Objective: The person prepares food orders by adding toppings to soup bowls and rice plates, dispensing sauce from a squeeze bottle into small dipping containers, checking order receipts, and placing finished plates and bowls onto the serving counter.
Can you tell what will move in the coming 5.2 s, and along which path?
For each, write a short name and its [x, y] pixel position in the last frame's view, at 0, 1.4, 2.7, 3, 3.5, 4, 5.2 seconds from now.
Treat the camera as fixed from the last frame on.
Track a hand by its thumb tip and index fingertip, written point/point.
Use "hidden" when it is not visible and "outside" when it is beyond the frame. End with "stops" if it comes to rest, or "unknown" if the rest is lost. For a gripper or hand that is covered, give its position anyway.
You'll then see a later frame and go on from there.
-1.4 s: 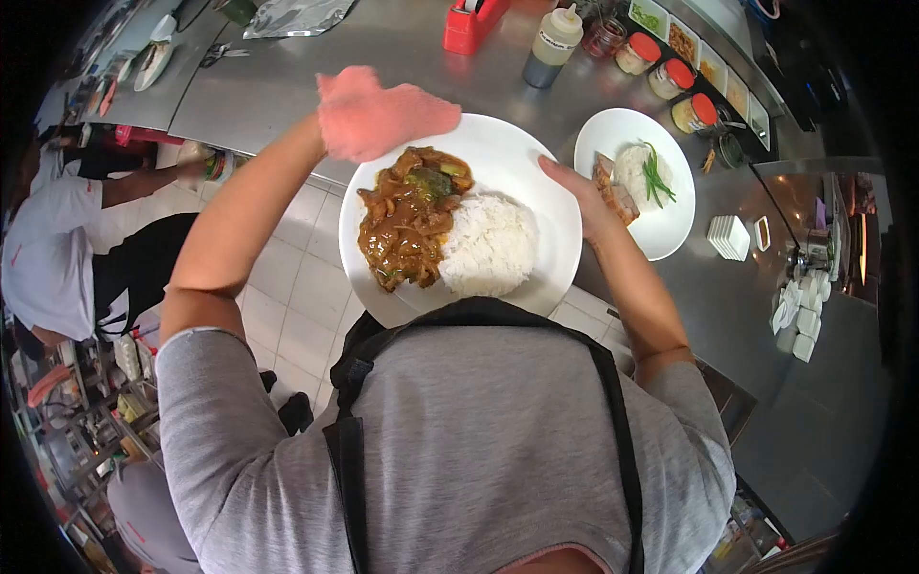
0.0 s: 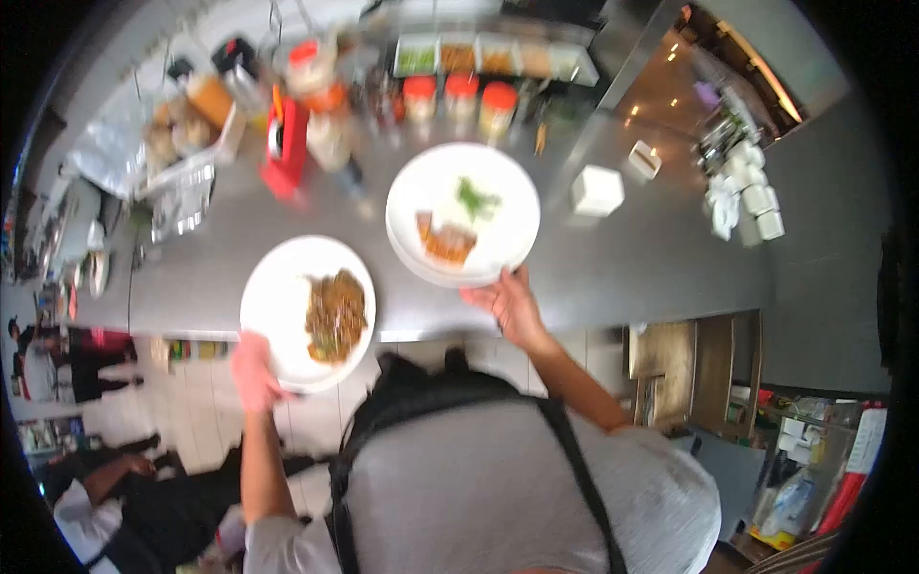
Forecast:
white plate of curry and rice: [307, 313] [350, 247] stops
white plate of pork, rice and green beans: [462, 214] [506, 249] [506, 249] [506, 249] [507, 250] [539, 291] [311, 358]
pink cloth: [254, 370] [229, 247] [229, 247] [229, 247] [229, 247] [229, 247] [255, 281]
squeeze bottle of dark sauce: [336, 152] [336, 152] [466, 182] [452, 183] [199, 100] [206, 127] hidden
left hand: [292, 359]/[265, 333] [211, 152]/[208, 149] [450, 188]/[486, 173] [431, 209]/[452, 175] [223, 101]/[204, 95] [221, 126]/[202, 129] [248, 295]/[260, 285]
right hand: [500, 271]/[495, 258] [613, 363]/[611, 377] [571, 439]/[573, 432] [569, 409]/[569, 403] [506, 313]/[514, 292] [579, 332]/[564, 319] [308, 280]/[305, 290]

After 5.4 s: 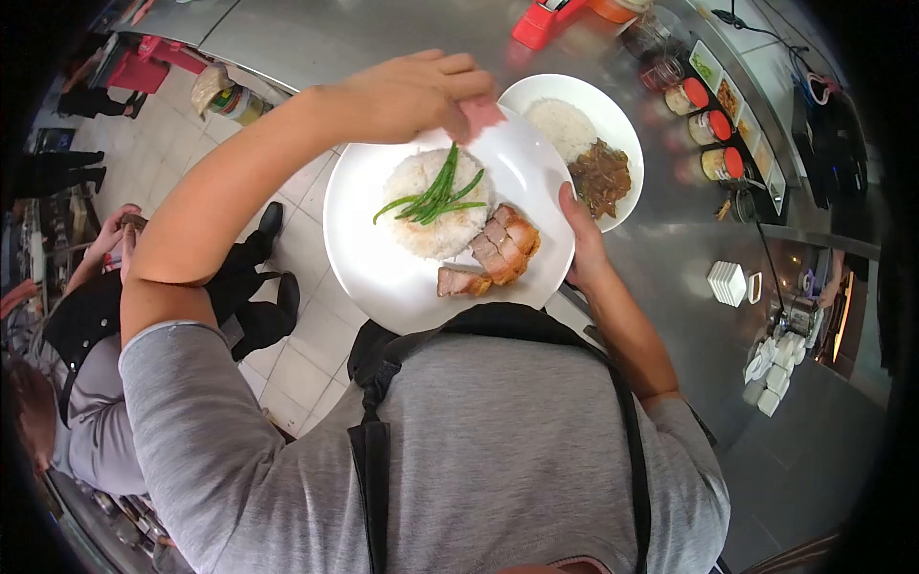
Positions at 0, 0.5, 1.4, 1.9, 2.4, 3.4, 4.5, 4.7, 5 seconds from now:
white plate of pork, rice and green beans: [449, 220] [586, 219] [661, 308] [663, 294] stops
pink cloth: [478, 115] [315, 156] [378, 85] stops
raw prawn: hidden hidden [129, 248] [129, 248] [129, 248] [248, 117] [320, 112] [211, 158] [202, 151]
left hand: [440, 124]/[462, 135] [327, 115]/[340, 105] [425, 79]/[427, 59] [425, 77]/[423, 58] [425, 77]/[426, 59] [259, 119]/[243, 119] [301, 95]/[315, 87] [226, 121]/[245, 128] [242, 102]/[236, 110]
right hand: [566, 182]/[525, 174] [684, 270]/[652, 239] [683, 366]/[672, 353] [679, 359]/[666, 344] [669, 369]/[673, 361] [639, 373]/[667, 359] [638, 375]/[668, 361] [635, 381]/[667, 366] [640, 380]/[647, 368]

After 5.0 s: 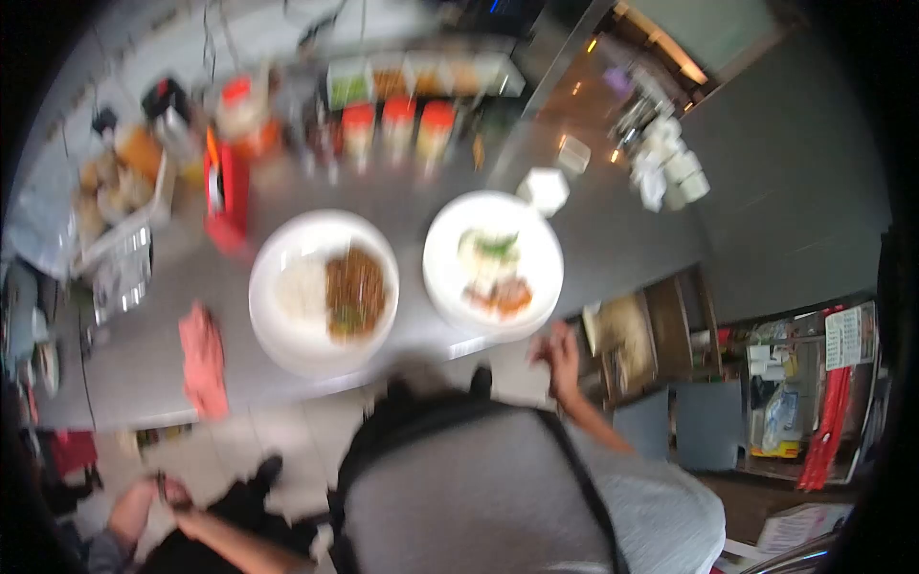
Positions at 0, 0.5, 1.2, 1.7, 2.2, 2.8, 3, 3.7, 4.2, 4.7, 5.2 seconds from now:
white plate of pork, rice and green beans: [492, 265] [492, 268] [617, 240] [620, 154] [581, 97] [592, 84] stops
pink cloth: [202, 360] [202, 360] [199, 349] [195, 363] [195, 363] [195, 363] [195, 363] [195, 363] [201, 358] [239, 352] [242, 342]
left hand: [152, 440]/[155, 446] [147, 433]/[137, 453] [204, 341]/[196, 339] [261, 440]/[233, 441] [377, 553]/[359, 555] [279, 441]/[260, 440] [257, 387]/[236, 380] [263, 362]/[239, 372] [229, 365]/[225, 368] [300, 337]/[292, 335] [269, 327]/[243, 333]
right hand: [555, 339]/[553, 323] [541, 300]/[527, 295] [653, 283]/[641, 276] [654, 176]/[644, 174] [600, 108]/[591, 109] [645, 134]/[643, 154] [581, 193]/[570, 187] [358, 358]/[341, 364] [365, 343]/[346, 348] [363, 342]/[344, 342] [376, 328]/[357, 328]

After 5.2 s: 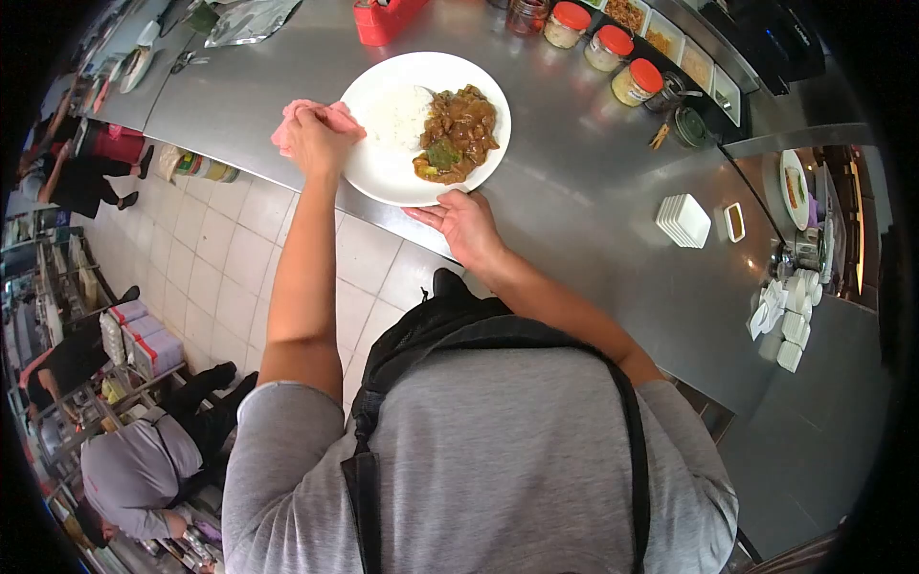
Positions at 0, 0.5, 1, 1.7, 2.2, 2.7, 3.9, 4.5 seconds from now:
white plate of curry and rice: [424, 129] [424, 128] [413, 151] [460, 158] [510, 155] [668, 248] [781, 183] [799, 168]
pink cloth: [316, 123] [313, 121] [334, 86] [328, 96] [343, 102] [380, 102] stops
left hand: [350, 126]/[321, 115] [353, 123]/[339, 111] [358, 108]/[361, 88] [407, 91]/[398, 95] [441, 89]/[447, 96] [409, 121]/[402, 102] [479, 190]/[468, 151] [514, 178]/[509, 144]
right hand: [442, 195]/[425, 182] [444, 193]/[462, 172] [470, 200]/[493, 162] [549, 167]/[560, 147] [564, 197]/[568, 186] [687, 296]/[680, 277] [776, 214]/[774, 211] [735, 234]/[767, 215]

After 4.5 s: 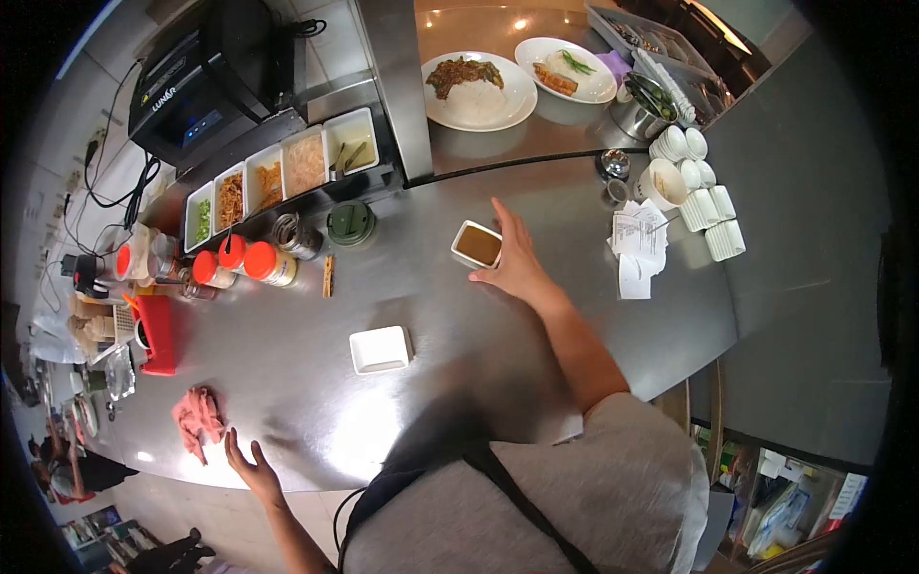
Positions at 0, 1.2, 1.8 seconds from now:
small white dish of brown sauce: [478, 245] [538, 158] [538, 158]
left hand: [253, 443]/[232, 430] [231, 452]/[208, 446] [230, 460]/[211, 457]
right hand: [476, 269]/[496, 200] [554, 77]/[546, 75] unknown

